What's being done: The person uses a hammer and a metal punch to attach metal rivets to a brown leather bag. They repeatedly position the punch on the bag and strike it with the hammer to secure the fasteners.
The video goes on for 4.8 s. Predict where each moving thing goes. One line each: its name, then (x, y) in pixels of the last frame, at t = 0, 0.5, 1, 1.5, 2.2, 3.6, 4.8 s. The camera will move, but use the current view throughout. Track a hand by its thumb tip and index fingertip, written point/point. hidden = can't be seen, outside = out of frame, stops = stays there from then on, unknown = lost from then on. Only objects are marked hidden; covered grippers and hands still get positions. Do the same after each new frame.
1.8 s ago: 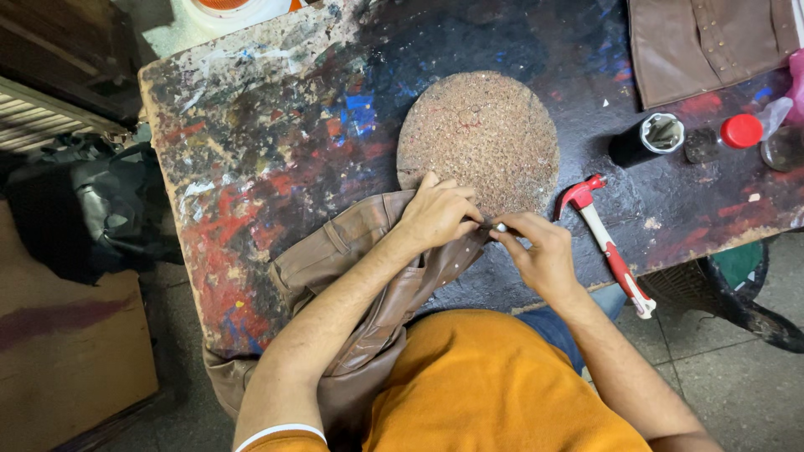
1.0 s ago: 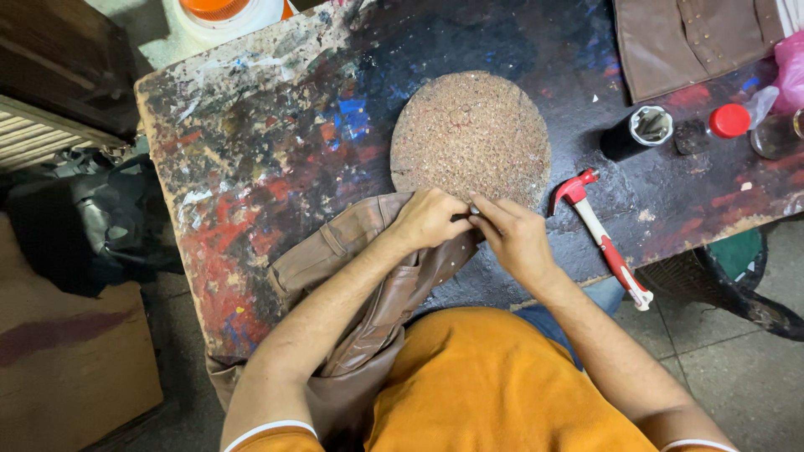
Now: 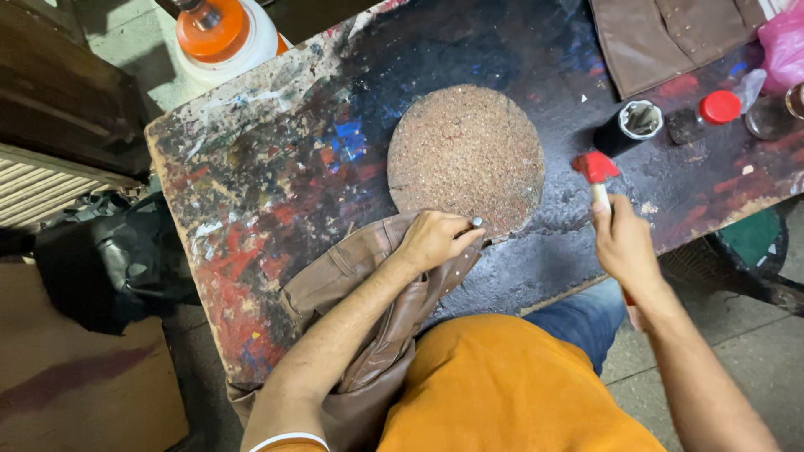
red and white claw hammer: (612, 229) (550, 257) (548, 246) (589, 230) (599, 237) stops
small metal punch: (476, 223) (479, 234) (479, 230) (481, 229) (483, 228) (461, 265) (489, 263)
brown leather bag: (364, 316) (361, 319) (361, 319) (361, 317) (370, 313) (365, 326) (376, 336)
left hand: (481, 233)/(463, 233) (483, 240)/(471, 237) (482, 238)/(477, 230) (481, 237)/(478, 228) (463, 230)/(467, 207) (441, 234)/(430, 221) (446, 262)/(450, 235)
right hand: (596, 204)/(600, 204) (544, 269)/(558, 259) (528, 248)/(547, 241) (582, 228)/(594, 225) (492, 237)/(489, 210) (439, 283)/(438, 265) (465, 266)/(462, 257)

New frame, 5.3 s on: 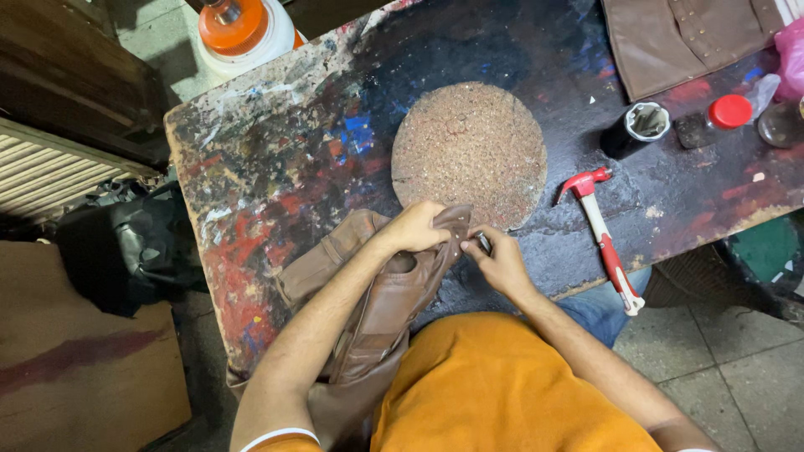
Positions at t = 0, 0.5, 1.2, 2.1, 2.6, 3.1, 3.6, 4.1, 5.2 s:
red and white claw hammer: (602, 236) (602, 236) (602, 236) (602, 236) (602, 236) (602, 236) (602, 236) (594, 222) (551, 239)
small metal punch: (484, 244) (477, 229) (473, 226) (463, 233) (453, 227) (449, 227) (446, 226) (449, 230) (455, 230)
brown leather bag: (371, 314) (369, 311) (360, 315) (359, 317) (357, 318) (350, 314) stops
left hand: (446, 237)/(453, 223) (447, 231)/(451, 216) (451, 229)/(440, 216) (450, 231)/(443, 208) (449, 231)/(445, 215) (449, 244)/(450, 218) (454, 237)/(445, 234) (458, 236)/(449, 236) (460, 234)/(455, 233)
right hand: (464, 245)/(469, 237) (463, 234)/(471, 231) (475, 238)/(474, 220) (459, 236)/(459, 223) (455, 235)/(451, 217) (454, 236)/(449, 220) (539, 204)/(545, 193) (582, 209)/(592, 207) (527, 244)/(537, 240)

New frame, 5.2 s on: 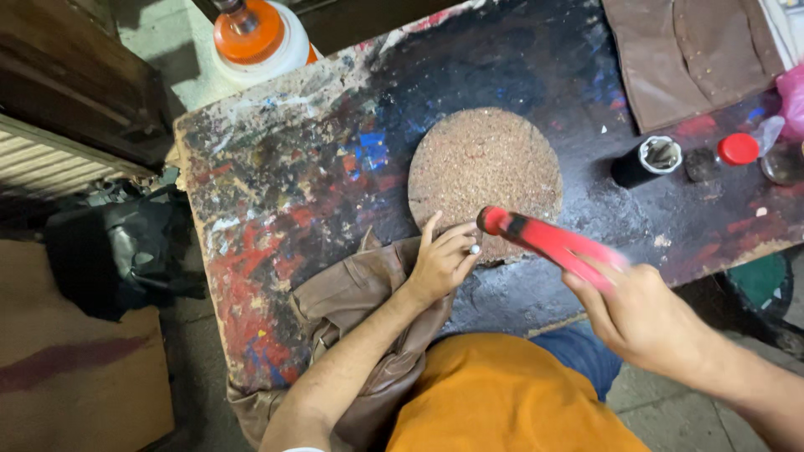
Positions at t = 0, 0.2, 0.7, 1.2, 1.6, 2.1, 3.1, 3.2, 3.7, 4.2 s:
red and white claw hammer: (584, 270) (543, 268) (580, 255) (610, 262) (614, 273) stops
small metal punch: (474, 250) (473, 253) (472, 249) (470, 247) (473, 251) (486, 253) (479, 293) (479, 290) (493, 304) (495, 261)
brown leather bag: (364, 333) (366, 335) (362, 337) (364, 339) (370, 336) (369, 338) (374, 352) (371, 351) (381, 361) (384, 322)
left hand: (478, 254)/(473, 253) (475, 257)/(472, 255) (475, 256)/(471, 253) (475, 255)/(469, 250) (461, 260)/(472, 238) (460, 268)/(461, 216) (445, 292)/(461, 252) (444, 307)/(456, 259) (467, 322)/(468, 295) (462, 253)/(464, 238)
right hand: (558, 273)/(567, 269) (528, 274)/(541, 267) (573, 255)/(584, 262) (583, 260)/(598, 234) (477, 256)/(471, 243) (485, 259)/(483, 244) (458, 307)/(452, 298) (456, 300)/(453, 297) (473, 306)/(479, 304) (474, 260)/(481, 255)

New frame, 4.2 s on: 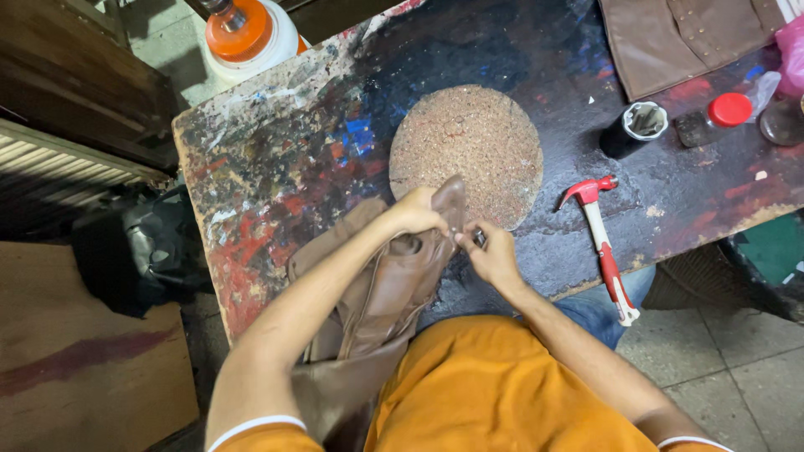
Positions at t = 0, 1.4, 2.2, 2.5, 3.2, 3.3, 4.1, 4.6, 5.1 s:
red and white claw hammer: (602, 244) (602, 244) (602, 244) (602, 244) (602, 244) (602, 244) (560, 257) (534, 265) (507, 254)
small metal punch: (479, 237) (475, 236) (485, 225) (474, 231) (440, 229) (440, 228) (455, 233) (458, 234) (452, 233)
brown leather bag: (371, 301) (365, 308) (359, 298) stops
left hand: (446, 231)/(449, 216) (452, 231)/(450, 205) (448, 236)/(452, 178) (457, 249)/(452, 229) (457, 235)/(448, 233) stops
right hand: (458, 237)/(464, 232) (470, 237)/(473, 224) (467, 223)/(473, 210) (460, 230)/(461, 213) (518, 211)/(521, 195) (563, 205)/(572, 192) (548, 263)/(551, 260) (496, 262)/(494, 246) (487, 252)/(512, 249)

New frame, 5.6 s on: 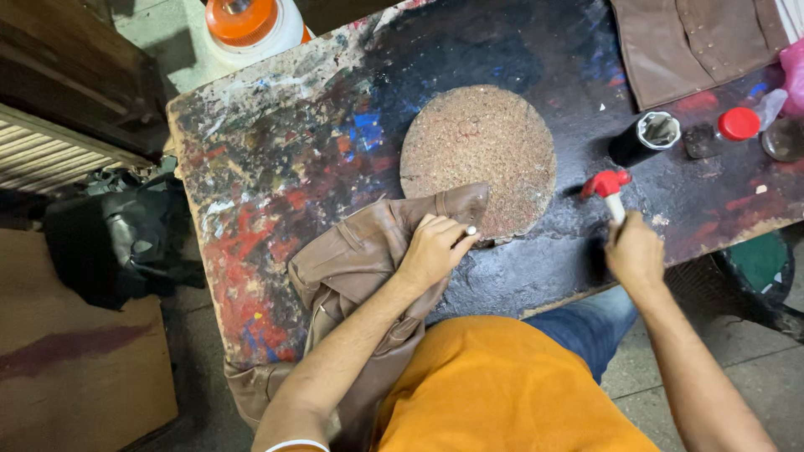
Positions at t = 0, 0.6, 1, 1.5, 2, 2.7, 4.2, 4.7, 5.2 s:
red and white claw hammer: (622, 226) (616, 242) stops
small metal punch: (470, 231) (469, 233) (578, 202) (467, 276) (382, 348) hidden (502, 268) (510, 265) (505, 241)
brown leather bag: (362, 299) (366, 300) (366, 301) (357, 324) (245, 360) (390, 244) (404, 315) stops
left hand: (477, 238)/(469, 233) (456, 244)/(448, 183) (452, 242)/(443, 189) (415, 256)/(407, 236) (130, 381)/(76, 376) (443, 129)/(450, 81) (470, 265)/(481, 245) (470, 252)/(474, 239) (473, 231)/(467, 210)
right hand: (611, 220)/(623, 218) (468, 244)/(461, 222) (563, 208)/(564, 199) (446, 300)/(440, 274) (375, 409)/(334, 361) (362, 219)/(353, 183) (467, 284)/(474, 272) (483, 264)/(481, 263) (487, 237)/(492, 238)

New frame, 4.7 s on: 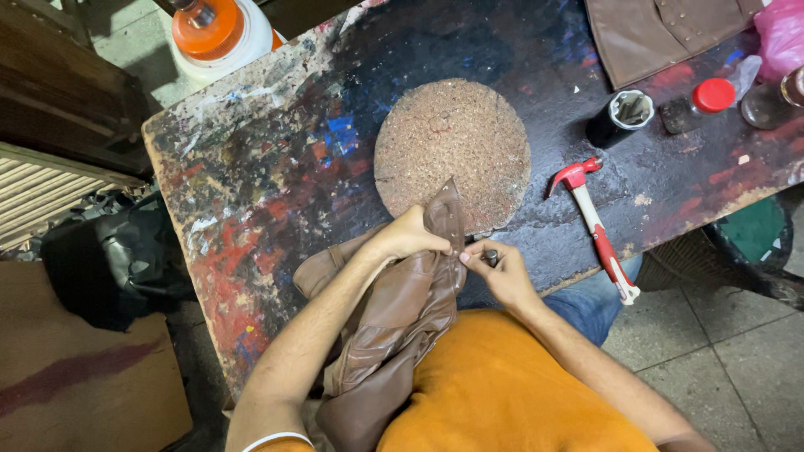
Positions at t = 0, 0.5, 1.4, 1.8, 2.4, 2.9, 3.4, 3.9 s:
small metal punch: (490, 257) (483, 234) (481, 232) (471, 230) (465, 227) (457, 221) (454, 226) (450, 224)
brown leather bag: (389, 314) (395, 312) (385, 313) (386, 314) (384, 313) (384, 313) (372, 312) (368, 310)
left hand: (447, 249)/(452, 234) (451, 226)/(445, 205) (446, 221)/(444, 203) (443, 223)/(440, 202) (442, 223)/(441, 200) (448, 220)/(429, 168) (450, 242)/(449, 229) (459, 230)/(449, 230)
right hand: (463, 258)/(461, 258) (465, 231)/(471, 232) (478, 239)/(480, 224) (468, 233)/(472, 220) (462, 232)/(464, 219) (456, 227)/(458, 214) (457, 230)/(456, 215) (566, 190)/(591, 170)

